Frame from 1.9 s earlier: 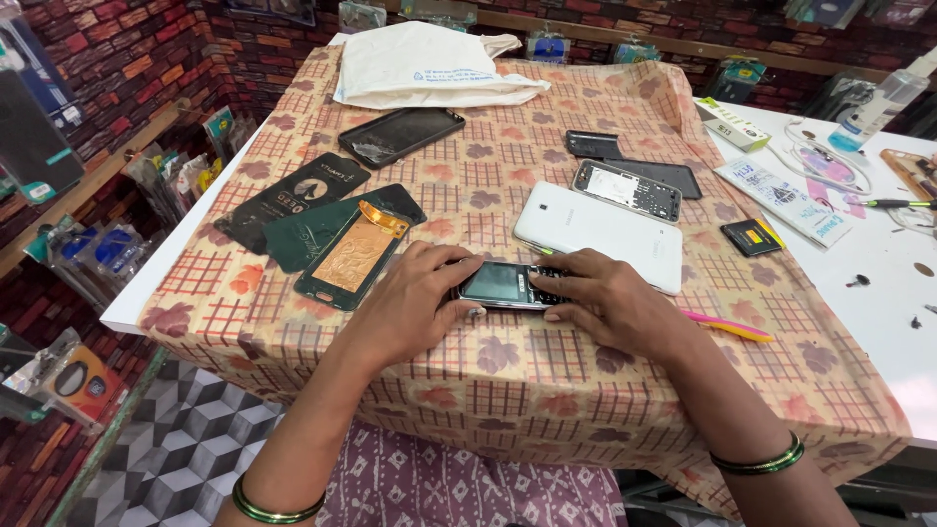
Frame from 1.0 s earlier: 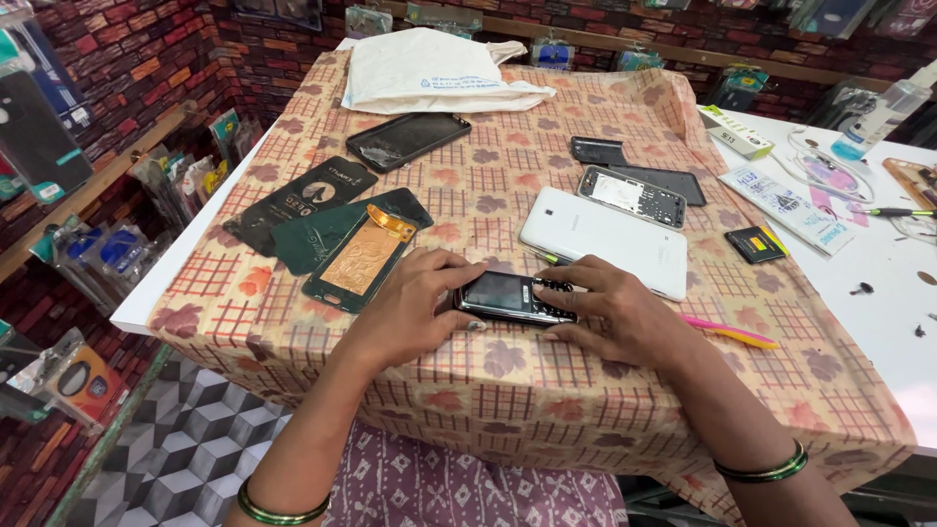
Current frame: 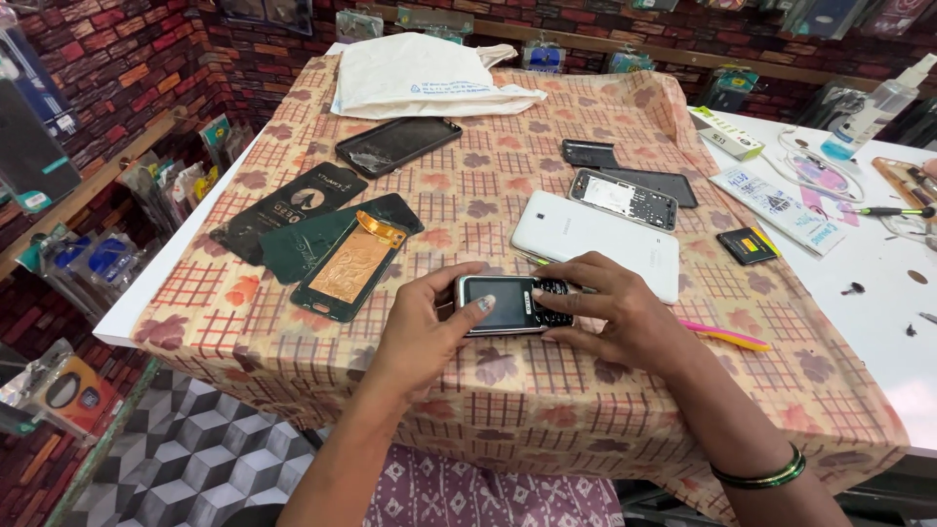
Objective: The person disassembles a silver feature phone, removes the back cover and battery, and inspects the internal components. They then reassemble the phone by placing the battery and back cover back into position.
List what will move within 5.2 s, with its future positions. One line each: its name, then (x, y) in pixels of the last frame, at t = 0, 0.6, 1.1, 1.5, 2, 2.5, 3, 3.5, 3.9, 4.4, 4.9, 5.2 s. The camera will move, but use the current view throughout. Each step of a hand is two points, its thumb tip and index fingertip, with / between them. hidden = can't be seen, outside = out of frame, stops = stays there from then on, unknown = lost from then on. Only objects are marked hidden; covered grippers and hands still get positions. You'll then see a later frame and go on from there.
silver and black feature phone: (515, 305) (521, 290) (530, 280) (528, 281) (521, 270) (524, 276) (524, 276) (523, 273) (526, 277) stops
left hand: (493, 304)/(490, 264) (478, 273)/(486, 257) (480, 260)/(493, 250) (512, 294)/(489, 245) (515, 268)/(515, 254) (523, 284)/(510, 245) (532, 289)/(514, 245) (539, 302)/(508, 229) (548, 313)/(518, 233) (555, 317)/(523, 235) stops
right hand: (550, 340)/(535, 300) (566, 329)/(540, 280) (581, 300)/(552, 262) (570, 305)/(553, 260) (575, 292)/(549, 264) (566, 302)/(537, 269) (567, 314)/(540, 280) (562, 316)/(542, 278) (561, 320)/(542, 279) (564, 311)/(539, 274) (565, 310)/(541, 281) (566, 307)/(538, 282)

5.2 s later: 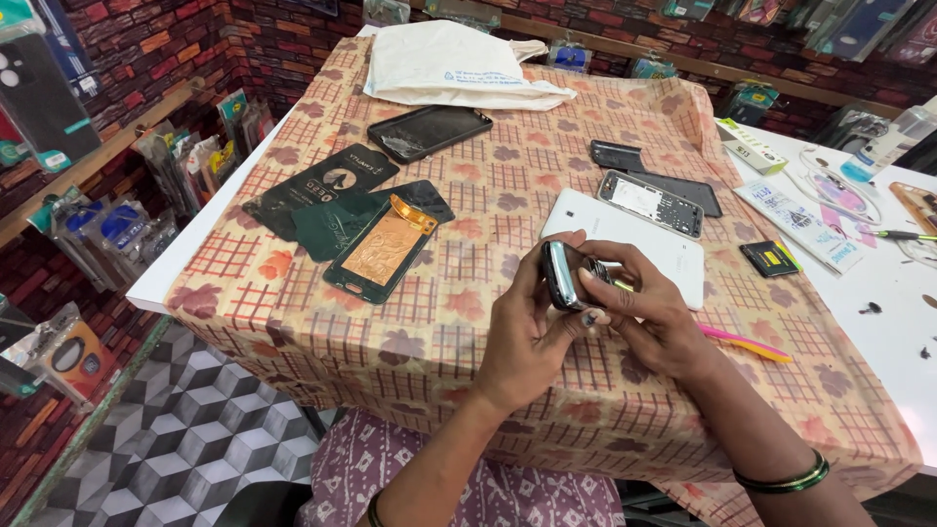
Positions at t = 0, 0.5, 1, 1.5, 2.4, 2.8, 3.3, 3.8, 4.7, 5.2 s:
left hand: (603, 314)/(572, 232) (561, 280)/(561, 243) (555, 275)/(544, 250) (571, 272)/(544, 253) (585, 282)/(553, 246) (580, 286)/(517, 217) (580, 285)/(520, 215) (581, 288)/(517, 222) (583, 290)/(525, 218) (579, 290)/(545, 257)
right hand: (599, 307)/(578, 280) (576, 321)/(575, 271) (601, 284)/(607, 265) (576, 304)/(600, 279) (605, 305)/(572, 254) (621, 300)/(576, 256) (625, 297)/(578, 257) (619, 296)/(577, 257) (588, 329)/(569, 263) (588, 328)/(576, 267)

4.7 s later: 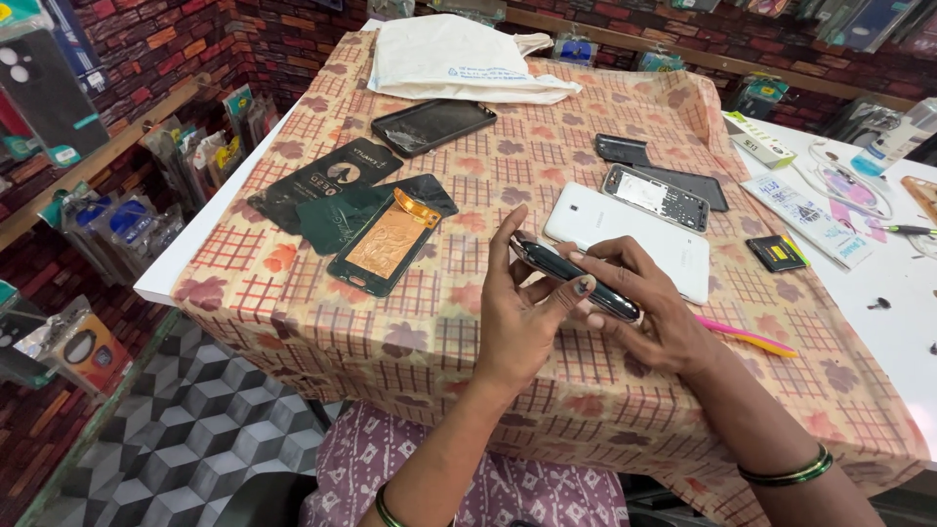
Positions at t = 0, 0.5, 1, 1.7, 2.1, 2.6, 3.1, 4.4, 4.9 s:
silver and black feature phone: (574, 275) (581, 285) (583, 287) (572, 286) (581, 280) (600, 268) (600, 279) (578, 262) (574, 261)
left hand: (585, 283)/(527, 211) (580, 282)/(547, 250) (575, 276)/(545, 247) (552, 261)/(530, 234) (547, 262)/(534, 232) (542, 253)/(556, 237) (591, 295)/(557, 220) (582, 283)/(535, 219) (577, 280)/(530, 222)
right hand: (590, 322)/(571, 256) (590, 320)/(578, 260) (588, 322)/(580, 263) (589, 328)/(570, 261) (597, 304)/(585, 260) (621, 278)/(610, 232) (622, 270)/(592, 254) (615, 289)/(592, 264) (607, 293)/(584, 266)

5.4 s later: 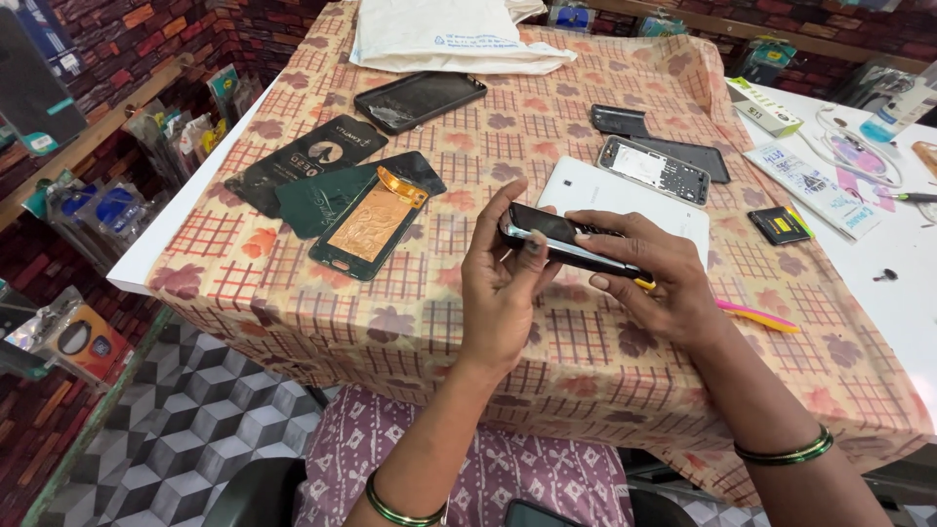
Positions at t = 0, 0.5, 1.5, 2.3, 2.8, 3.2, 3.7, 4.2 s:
silver and black feature phone: (570, 243) (574, 241) (581, 240) (582, 240) (552, 238) (551, 237) (557, 244) (561, 267)
left hand: (541, 237)/(523, 185) (526, 237)/(527, 210) (539, 243)/(538, 203) (536, 246)/(534, 198) (507, 234)/(492, 194) (509, 231)/(498, 191) (517, 263)/(510, 245) (510, 285)/(516, 209)
right hand: (589, 281)/(577, 239) (597, 267)/(590, 228) (595, 270)/(595, 236) (600, 261)/(591, 238) (607, 268)/(620, 186) (643, 241)/(611, 196) (608, 258)/(602, 228) (609, 286)/(608, 235)

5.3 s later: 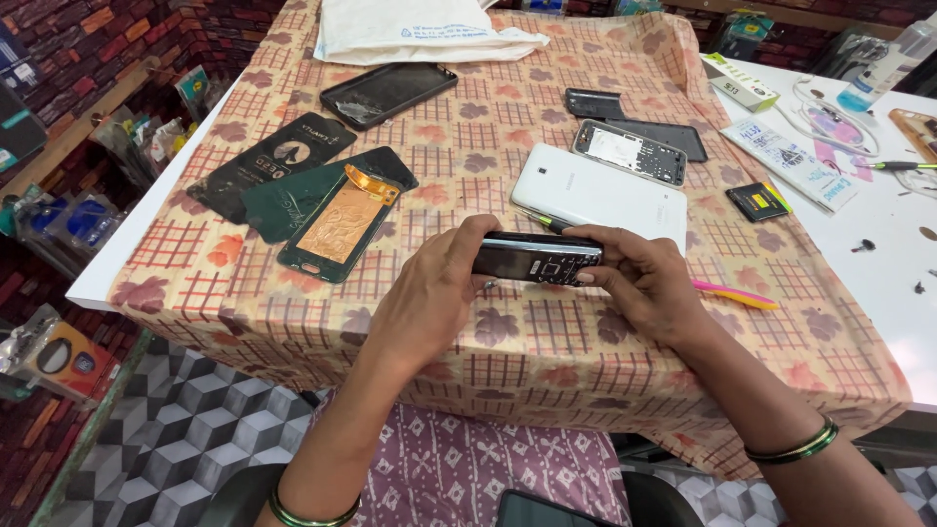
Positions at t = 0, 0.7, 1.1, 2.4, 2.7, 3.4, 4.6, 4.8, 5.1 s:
silver and black feature phone: (534, 259) (534, 261) (528, 271) (533, 272) (532, 270) (530, 268) (522, 264) stops
left hand: (464, 276)/(491, 221) (484, 264)/(484, 233) (482, 273)/(488, 237) (491, 281)/(487, 247) (487, 277)/(487, 243) (479, 275)/(485, 241) (485, 256)/(487, 236) (484, 252)/(482, 243) (485, 262)/(469, 242)
right hand: (587, 273)/(572, 236) (586, 266)/(570, 237) (581, 291)/(565, 250) (591, 282)/(576, 256) (590, 283)/(573, 257) (582, 287)/(576, 250) (579, 276)/(565, 249) (562, 305)/(545, 276) (560, 306)/(545, 279)

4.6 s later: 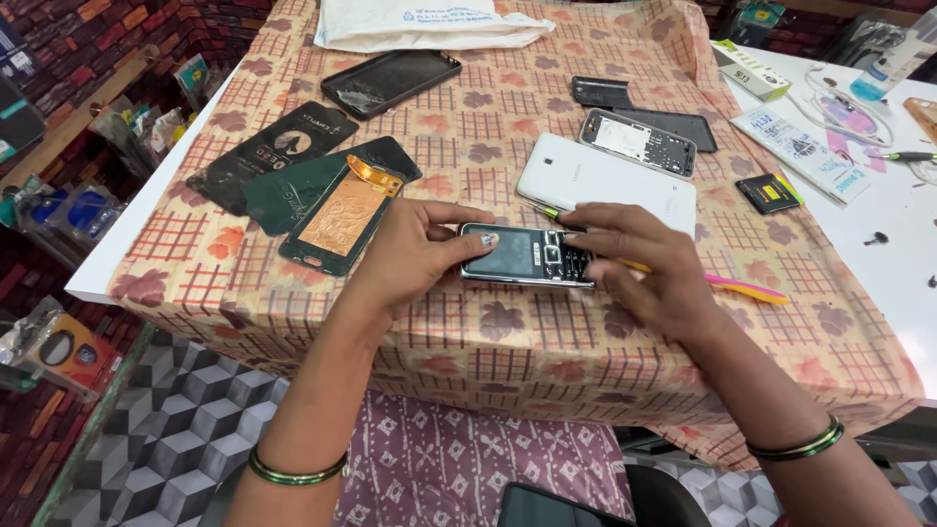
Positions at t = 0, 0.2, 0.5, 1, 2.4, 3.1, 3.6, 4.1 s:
left hand: (489, 248)/(491, 227) (488, 244)/(486, 235) (488, 255)/(473, 234) (473, 268)/(477, 223) (461, 288)/(467, 218) (464, 282)/(475, 232) (466, 288)/(480, 246) (465, 285)/(474, 234)
right hand: (586, 268)/(572, 241) (568, 298)/(551, 268) (565, 300)/(551, 272) (577, 281)/(556, 257) (596, 293)/(567, 274) (594, 293)/(568, 276) (586, 298)/(566, 271) (586, 301)/(571, 251)

